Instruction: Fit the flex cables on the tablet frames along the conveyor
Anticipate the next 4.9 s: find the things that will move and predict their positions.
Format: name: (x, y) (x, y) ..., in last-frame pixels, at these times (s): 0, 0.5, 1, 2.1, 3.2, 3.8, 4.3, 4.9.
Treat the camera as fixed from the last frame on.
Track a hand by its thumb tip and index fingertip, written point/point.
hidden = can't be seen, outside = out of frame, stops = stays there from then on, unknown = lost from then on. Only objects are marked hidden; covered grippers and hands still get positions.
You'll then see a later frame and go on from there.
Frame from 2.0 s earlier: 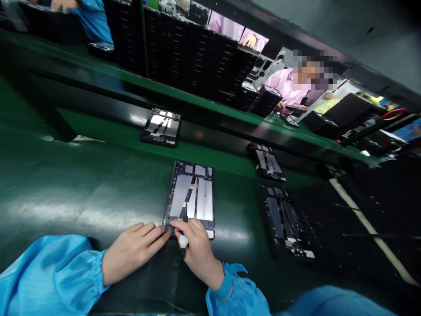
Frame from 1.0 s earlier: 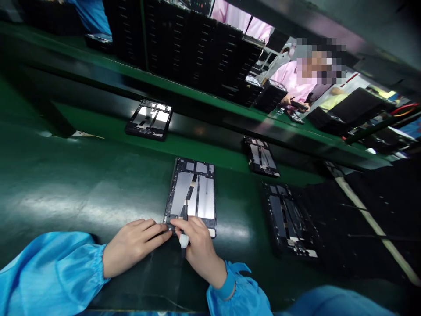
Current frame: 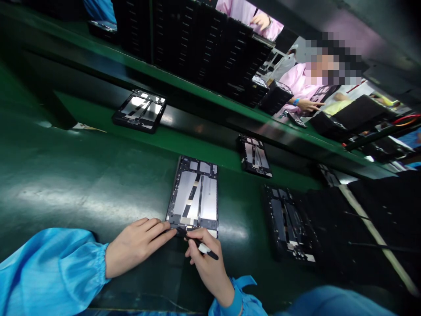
black tweezers with white wrap: (203, 248) (207, 249) (211, 246) (206, 242) (197, 206) (193, 206) (193, 206) (209, 219)
left hand: (161, 238)/(175, 230) (161, 235)/(175, 230) (159, 234)/(175, 230) (162, 271)/(174, 267) (160, 236)/(171, 234) (159, 236)/(168, 235) (158, 236)/(170, 234) (156, 234)/(173, 232)
right hand: (189, 239)/(186, 239) (194, 239)/(190, 238) (199, 235)/(194, 238) (188, 241)/(187, 244) (182, 209)/(189, 212) (176, 210)/(184, 213) (176, 210)/(184, 213) (196, 219)/(198, 224)

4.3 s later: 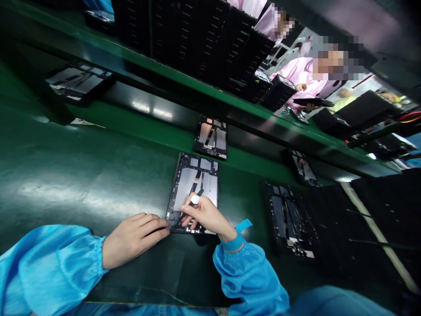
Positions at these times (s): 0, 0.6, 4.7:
black tweezers with white wrap: (193, 203) (209, 216) hidden
right hand: (176, 207)/(184, 210) (196, 216)/(198, 221) unknown

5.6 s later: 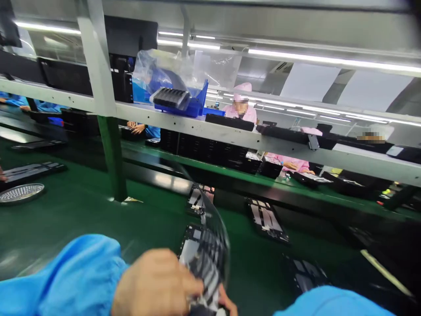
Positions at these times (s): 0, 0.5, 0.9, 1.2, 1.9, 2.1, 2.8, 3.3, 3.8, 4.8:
open tablet frame with flex cables: (196, 250) (196, 250) (202, 263) (206, 264) (208, 263) stops
black tweezers with white wrap: hidden outside outside outside outside (209, 305) (204, 307) (202, 306) (203, 308) outside

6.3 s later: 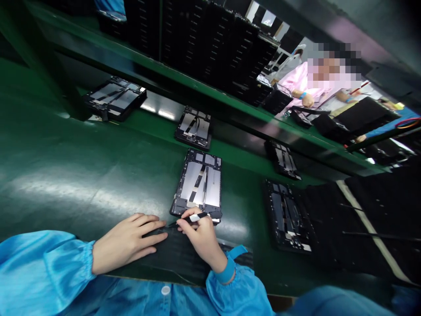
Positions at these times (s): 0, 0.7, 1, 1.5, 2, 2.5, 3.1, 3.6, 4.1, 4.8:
open tablet frame with flex cables: (195, 127) (195, 127) (195, 127) (195, 127) (195, 127) (195, 127) (195, 127) (195, 127) (195, 127) (137, 96)
black tweezers with white wrap: (193, 219) (198, 220) (207, 194) (202, 193) (201, 193) (202, 193) (214, 202) (213, 202) (219, 201) (216, 198)
left hand: (158, 244)/(168, 236) (158, 244)/(168, 237) (166, 222)/(175, 221) (169, 215)/(176, 215) (169, 215)/(176, 215) (165, 216)/(180, 214) (166, 214)/(180, 213) (166, 214)/(181, 212) (173, 216)/(183, 213) (156, 103)/(149, 97)
right hand: (177, 220)/(180, 220) (183, 216)/(186, 223) (194, 194)/(199, 199) (187, 194)/(193, 198) (186, 194)/(193, 198) (188, 194)/(194, 199) (200, 200)/(203, 204) (200, 201)/(203, 204) (208, 196)/(210, 203) (208, 191)/(203, 194)

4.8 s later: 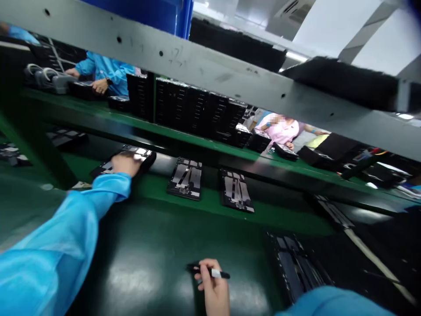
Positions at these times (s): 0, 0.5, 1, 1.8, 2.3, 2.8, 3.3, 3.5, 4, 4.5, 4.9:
open tablet frame with flex cables: (128, 162) (131, 165) (182, 248) (193, 255) (193, 249) stops
black tweezers with white wrap: (213, 273) (213, 268) (216, 267) outside (190, 307) (189, 309) (188, 313) (187, 314) outside outside outside
left hand: (147, 163)/(142, 158) (121, 154)/(112, 164) (165, 237)/(165, 222) (159, 310)/(167, 281) (168, 302)/(170, 298) (165, 301)/(165, 308) (140, 313)/(165, 303) (139, 312)/(164, 303) (141, 309)/(168, 303) stops
right hand: (202, 264)/(197, 266) (203, 260)/(195, 253) (209, 257)/(211, 243) (215, 313)/(219, 280) (178, 298)/(174, 287) (174, 305)/(171, 290) (176, 304)/(172, 290) (177, 305)/(171, 291) (183, 306)/(176, 292) (182, 314)/outside (194, 308)/(194, 311)

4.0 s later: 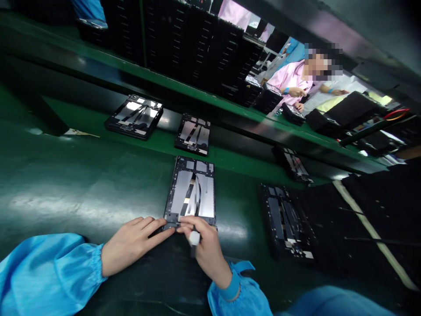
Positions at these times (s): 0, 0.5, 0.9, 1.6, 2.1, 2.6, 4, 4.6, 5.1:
black tweezers with white wrap: (194, 238) (200, 240) (209, 237) (202, 242) (209, 238) (178, 240) (194, 206) (194, 206) (207, 208)
left hand: (150, 231)/(172, 228) (150, 232)/(173, 227) (151, 233)/(173, 228) (149, 233)/(169, 231) (147, 246)/(159, 242) (146, 264)/(157, 260) (160, 235)/(168, 231) (159, 235)/(168, 230) (153, 234)/(171, 230)
right hand: (185, 228)/(179, 220) (184, 233)/(185, 235) (193, 230)/(193, 232) (188, 234)/(182, 232) (188, 233)/(188, 232) (161, 242)/(165, 246) (176, 210)/(184, 211) (176, 210)/(185, 213) (189, 209)/(195, 213)

